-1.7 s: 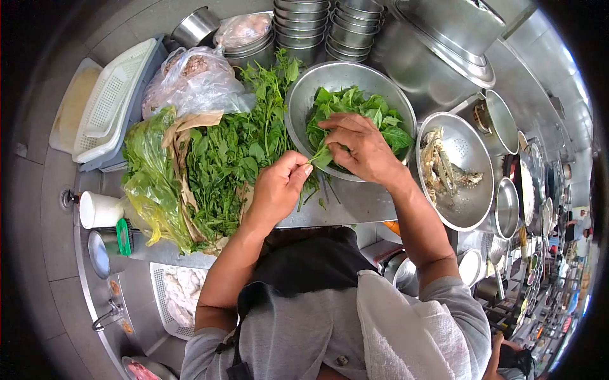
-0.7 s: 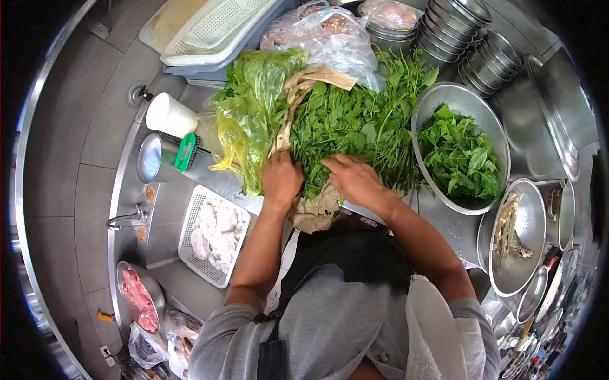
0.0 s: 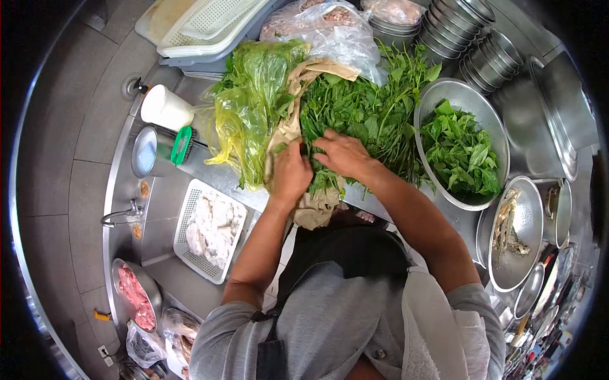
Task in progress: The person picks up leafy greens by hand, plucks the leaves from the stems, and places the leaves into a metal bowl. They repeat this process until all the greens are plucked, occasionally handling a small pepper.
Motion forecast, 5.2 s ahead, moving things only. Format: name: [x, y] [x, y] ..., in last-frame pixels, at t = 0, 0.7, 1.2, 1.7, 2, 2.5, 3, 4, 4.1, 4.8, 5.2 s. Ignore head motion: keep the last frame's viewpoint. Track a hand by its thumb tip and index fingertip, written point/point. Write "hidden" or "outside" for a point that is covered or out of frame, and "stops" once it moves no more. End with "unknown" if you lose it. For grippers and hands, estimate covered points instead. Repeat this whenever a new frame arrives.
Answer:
leafy stem with small pepper: hidden [306, 129] [289, 84] [367, 92] [387, 101] [412, 105] [420, 100] [435, 128] [425, 122] [417, 133] [418, 134]
left hand: [304, 158]/[301, 144] [303, 148]/[295, 154] [287, 152]/[284, 168] [351, 156]/[353, 152] [364, 150]/[365, 147] [386, 159]/[386, 156] [404, 150]/[399, 160] [379, 160]/[380, 154] stops
right hand: [323, 152]/[319, 144] [329, 146]/[325, 127] [335, 139]/[331, 119] [362, 128]/[377, 109] [411, 138]/[432, 117] [401, 167]/[405, 159] [416, 172]/[418, 163] [490, 115]/[494, 99] [486, 118]/[486, 107] [468, 128]/[469, 120] [486, 130]/[487, 115]

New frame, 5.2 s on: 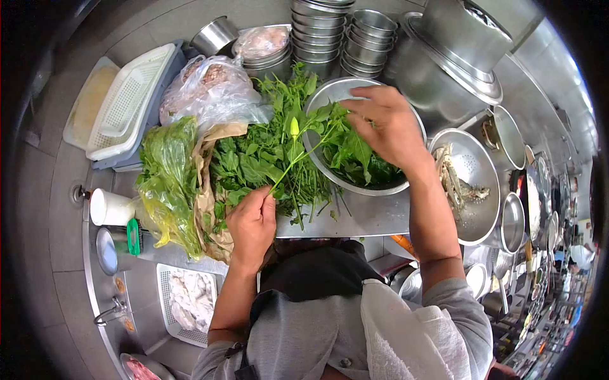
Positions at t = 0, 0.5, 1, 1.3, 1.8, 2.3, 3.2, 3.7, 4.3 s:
leafy stem with small pepper: [297, 156] [297, 155] [300, 152] [322, 153] [296, 155] [314, 154] [309, 152] [309, 151] [305, 155]
left hand: [270, 196]/[268, 188] [267, 200]/[266, 191] [270, 197]/[268, 190] [288, 197]/[286, 193] [271, 198]/[267, 204] [285, 193]/[282, 205] [294, 198]/[301, 205] [290, 199]/[299, 209] [283, 200]/[297, 208]
right hand: [354, 118]/[349, 103] [349, 129]/[350, 120] [356, 130]/[353, 122] [370, 113]/[368, 111] [391, 119]/[388, 110] [349, 140]/[347, 134] [338, 135]/[337, 126] [385, 115]/[385, 99] [343, 148]/[341, 142]

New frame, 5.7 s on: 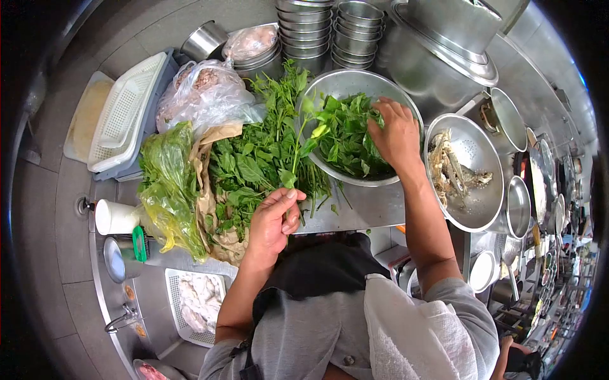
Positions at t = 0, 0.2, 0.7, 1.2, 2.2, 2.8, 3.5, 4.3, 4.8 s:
leafy stem with small pepper: [302, 147] [315, 146] [295, 135] hidden hidden hidden hidden hidden hidden
forked leafy stem: hidden hidden hidden [258, 178] [214, 195] [232, 157] [258, 129] [287, 122] [282, 119]
left hand: [290, 190]/[301, 197] [308, 189]/[315, 194] [299, 173]/[299, 170] [277, 193]/[268, 195] [219, 230]/[214, 218] [238, 191]/[237, 183] [267, 180]/[268, 172] [282, 176]/[277, 165] [283, 172]/[280, 162]
right hand: [370, 116]/[374, 110] [331, 144]/[332, 149] [382, 123]/[381, 109] [290, 193]/[280, 184] [270, 202]/[262, 186] [242, 187]/[242, 176] [279, 182]/[271, 167] [300, 174]/[296, 177] [301, 177]/[294, 164]

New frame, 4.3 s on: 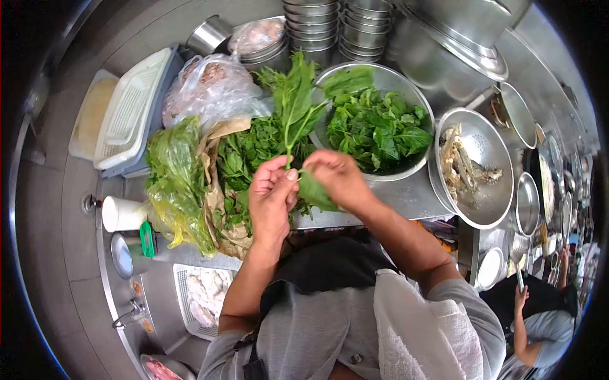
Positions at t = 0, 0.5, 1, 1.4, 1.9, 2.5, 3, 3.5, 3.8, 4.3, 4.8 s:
forked leafy stem: [297, 116] [292, 113] [312, 120] [293, 119] [281, 124] [288, 125] [297, 131] [299, 134] [299, 137] [310, 142] [306, 146]
left hand: [292, 171]/[288, 160] [293, 166]/[290, 157] [311, 173]/[304, 162] [303, 172]/[295, 163] [290, 167]/[292, 159] [286, 165]/[300, 168] [296, 173]/[301, 173] [307, 182]/[310, 181] [300, 184]/[304, 182] [306, 189]/[304, 184] [299, 184]/[295, 178]
right hand: [311, 169]/[307, 171] [311, 172]/[304, 158] [351, 134]/[343, 135] [327, 138]/[314, 124] [380, 107]/[380, 99] [306, 162]/[301, 155] [393, 96]/[393, 83] [324, 127]/[316, 117] [389, 89]/[387, 80] [344, 118]/[325, 104] [381, 101]/[380, 92]

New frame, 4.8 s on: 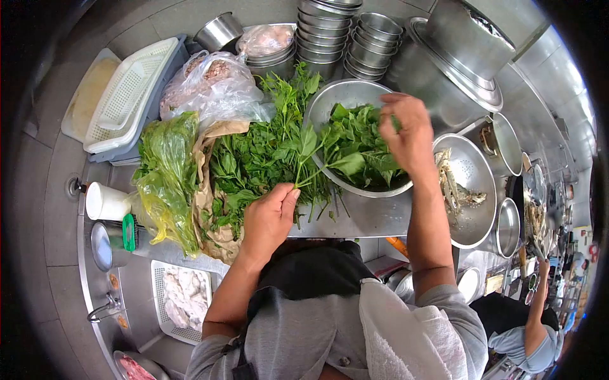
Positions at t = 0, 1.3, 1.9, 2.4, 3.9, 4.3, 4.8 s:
forked leafy stem: [306, 157] [297, 155] [295, 154] [299, 160] [281, 133] hidden hidden
left hand: [296, 193]/[292, 187] [287, 187]/[293, 187] [271, 187]/[282, 192] [274, 194]/[286, 199] [291, 167]/[283, 154] [227, 204]/[218, 195] [243, 219]/[233, 221]
right hand: [384, 121]/[384, 113] [341, 162]/[337, 153] [403, 128]/[404, 118] [352, 142]/[348, 134] [299, 179]/[285, 167] [273, 178]/[268, 164] [264, 206]/[253, 192]

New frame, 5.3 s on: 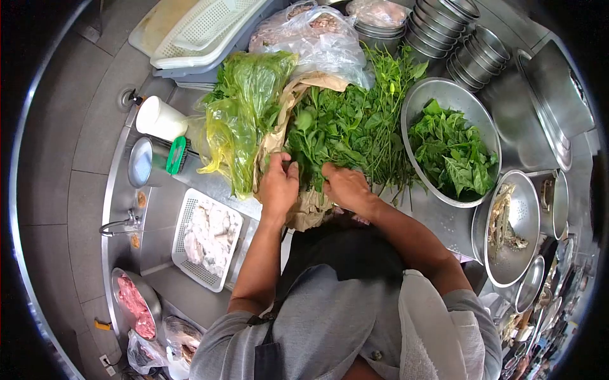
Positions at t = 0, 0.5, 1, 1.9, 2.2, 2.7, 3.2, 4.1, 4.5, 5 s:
long leafy sprig: hidden [305, 146] [304, 108] [415, 118] [429, 124] [430, 134] [435, 138] [429, 150] [415, 146] [423, 143]
left hand: [293, 162]/[286, 160] [300, 165]/[296, 168] [301, 159]/[304, 159] [390, 156]/[389, 162] [397, 159]/[404, 167] [397, 168]/[405, 177] [396, 178]/[402, 189] [381, 183]/[389, 195] stops
right hand: [324, 184]/[328, 172] [334, 168]/[337, 166] [336, 180]/[335, 171] [461, 142]/[467, 138] [467, 158]/[471, 144] [453, 164]/[452, 157] [480, 133]/[485, 123] [475, 140]/[473, 130] [486, 138]/[492, 121] [466, 132]/[459, 126]

